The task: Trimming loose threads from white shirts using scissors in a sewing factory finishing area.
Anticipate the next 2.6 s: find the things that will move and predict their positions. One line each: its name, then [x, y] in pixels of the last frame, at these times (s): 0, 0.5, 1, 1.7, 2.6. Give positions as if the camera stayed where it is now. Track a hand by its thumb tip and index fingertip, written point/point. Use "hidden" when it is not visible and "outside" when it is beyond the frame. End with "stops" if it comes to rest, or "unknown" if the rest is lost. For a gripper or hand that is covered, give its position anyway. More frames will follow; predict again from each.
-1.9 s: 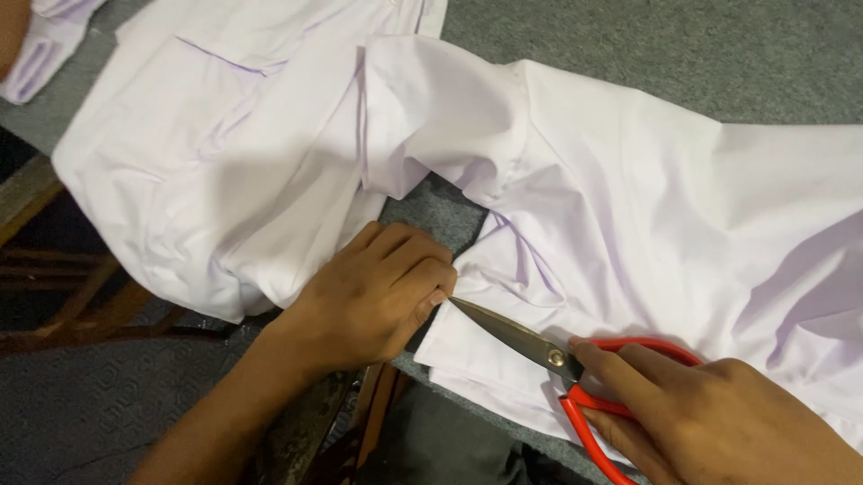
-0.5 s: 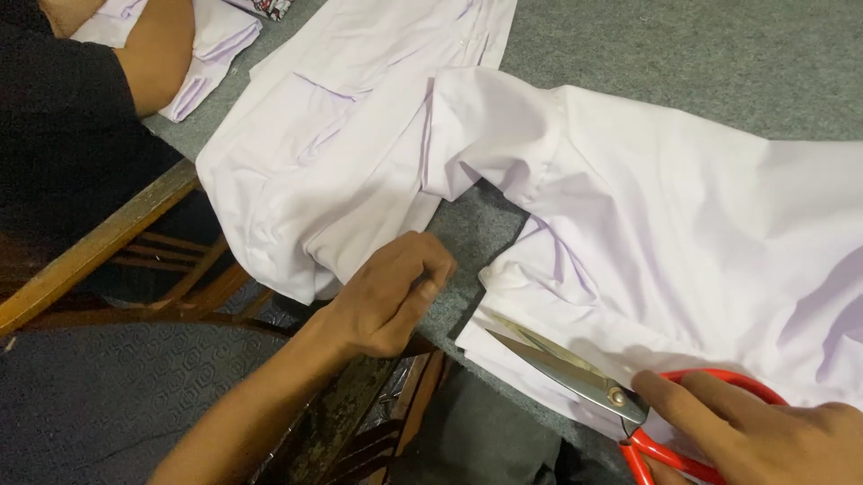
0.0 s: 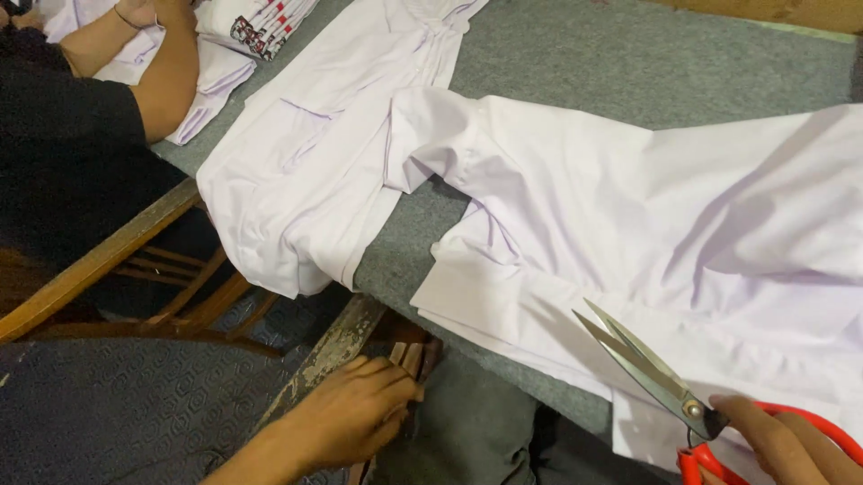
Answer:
red-handled scissors: [693, 410] [788, 446] outside outside outside
left hand: [407, 416]/[416, 395] [530, 476]/[514, 386] outside [776, 473]/[805, 415] [825, 429]/outside
right hand: [703, 450]/[710, 405] [778, 417]/[754, 441] outside outside outside

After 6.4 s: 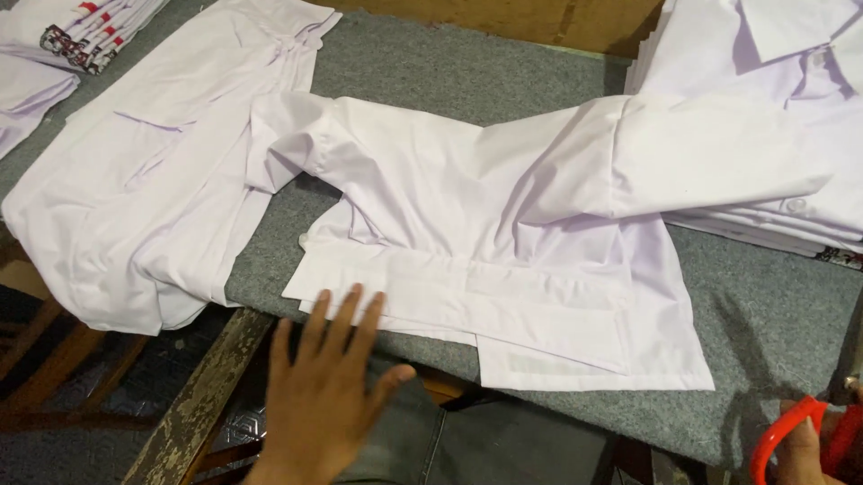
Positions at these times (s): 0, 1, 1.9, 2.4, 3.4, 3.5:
left hand: [414, 370]/[383, 294] [304, 280]/[317, 269] [310, 189]/[311, 201] [329, 245]/[342, 236] [336, 293]/[361, 283] [327, 286]/[354, 275]

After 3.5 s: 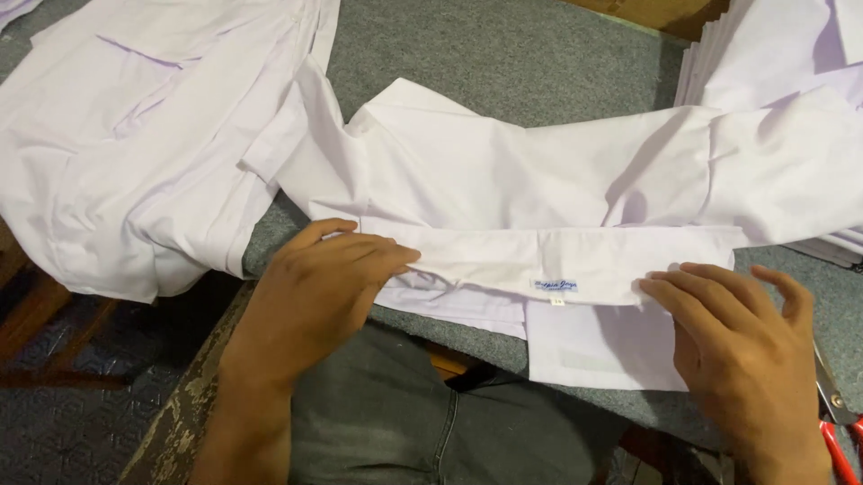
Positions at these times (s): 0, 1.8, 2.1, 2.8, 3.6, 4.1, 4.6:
red-handled scissors: [835, 404] hidden hidden [515, 378] [519, 381] [512, 379] [510, 381]
white short-sleeved shirt with badge: [539, 213] [530, 199] [527, 196] [516, 197] [517, 200] stops
left hand: [379, 272]/[414, 262] [396, 277]/[399, 273] [392, 269]/[395, 272] [388, 285]/[387, 271] [390, 279]/[392, 272] [388, 276]/[392, 283] [390, 279]/[393, 282]

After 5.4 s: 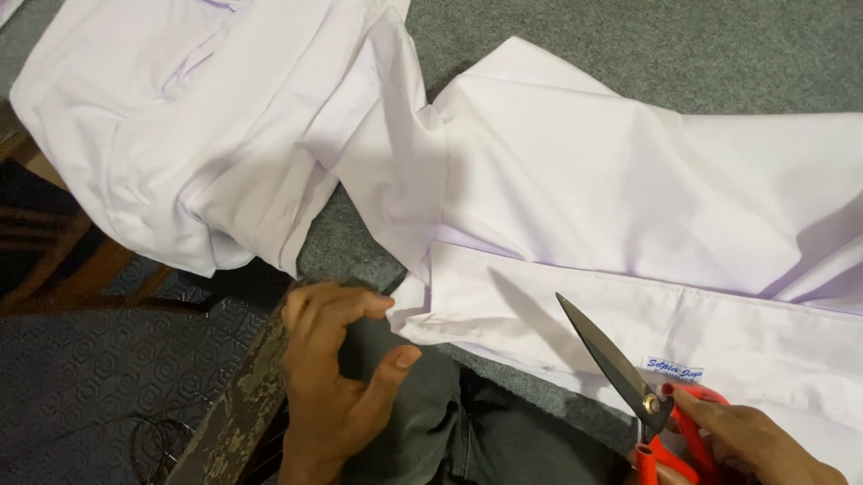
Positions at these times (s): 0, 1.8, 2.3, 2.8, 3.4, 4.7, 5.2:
red-handled scissors: [651, 404] hidden hidden hidden outside outside outside
white short-sleeved shirt with badge: [674, 256] [663, 242] [628, 251] [641, 254] [641, 254] [612, 259] [590, 244]
left hand: [409, 346]/[387, 309] [420, 332]/[425, 305] [344, 273]/[377, 289] [683, 448]/[707, 447] [703, 480]/[729, 431] [382, 328]/[401, 340] [380, 365]/[388, 371]

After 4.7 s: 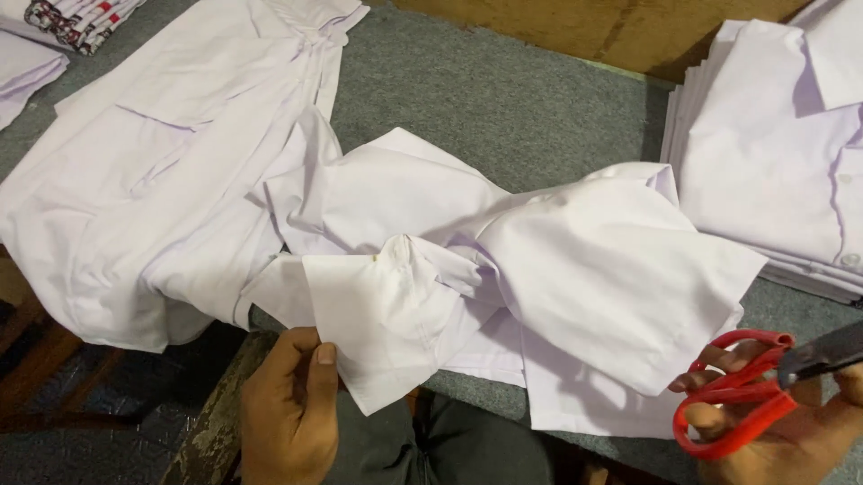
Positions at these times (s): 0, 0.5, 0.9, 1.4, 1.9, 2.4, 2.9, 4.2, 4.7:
red-handled scissors: [796, 366] [820, 234] [761, 157] [664, 30] [705, 250] [660, 226] [709, 210] [720, 205] [702, 208]
white short-sleeved shirt with badge: [492, 276] [485, 273] [480, 275] [462, 274] [463, 261] [481, 268] [542, 268] [501, 279] [490, 277]
left hand: [326, 345]/[343, 358] [327, 381]/[336, 390] [337, 409]/[331, 434] [308, 355]/[301, 352] [331, 362]/[275, 348] [379, 328]/[382, 274] [543, 323]/[541, 261] [568, 282]/[588, 249] [563, 271]/[565, 264]
right hand: [687, 393]/[808, 349] [731, 266]/[757, 249] [653, 34]/outside [634, 23]/[640, 25] [677, 295]/[739, 240] [625, 303]/[702, 218] [664, 264]/[728, 218] [673, 254]/[733, 216] [656, 256]/[711, 217]

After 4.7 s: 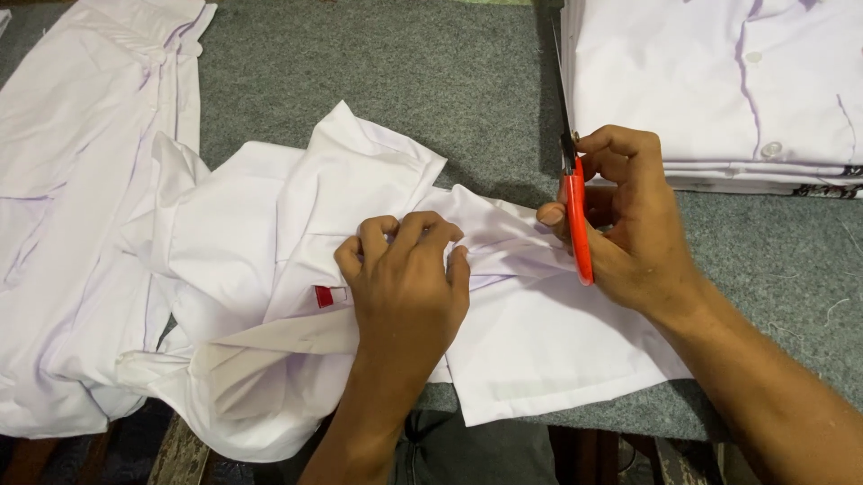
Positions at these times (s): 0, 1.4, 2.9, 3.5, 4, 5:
red-handled scissors: [570, 145] [577, 136] [592, 125] [585, 128] [585, 130] [397, 357]
white short-sleeved shirt with badge: [384, 276] [374, 290] [379, 295] [376, 299] [376, 298] [361, 291]
left hand: [456, 249]/[457, 241] [425, 438]/[429, 390] [291, 368]/[309, 288] [285, 357]/[277, 321] [286, 354]/[271, 350] [291, 355]/[275, 346]
right hand: [539, 212]/[584, 152] [552, 192]/[591, 141] [571, 167]/[608, 140] [565, 171]/[604, 143] [570, 175]/[603, 145] [421, 417]/[398, 336]

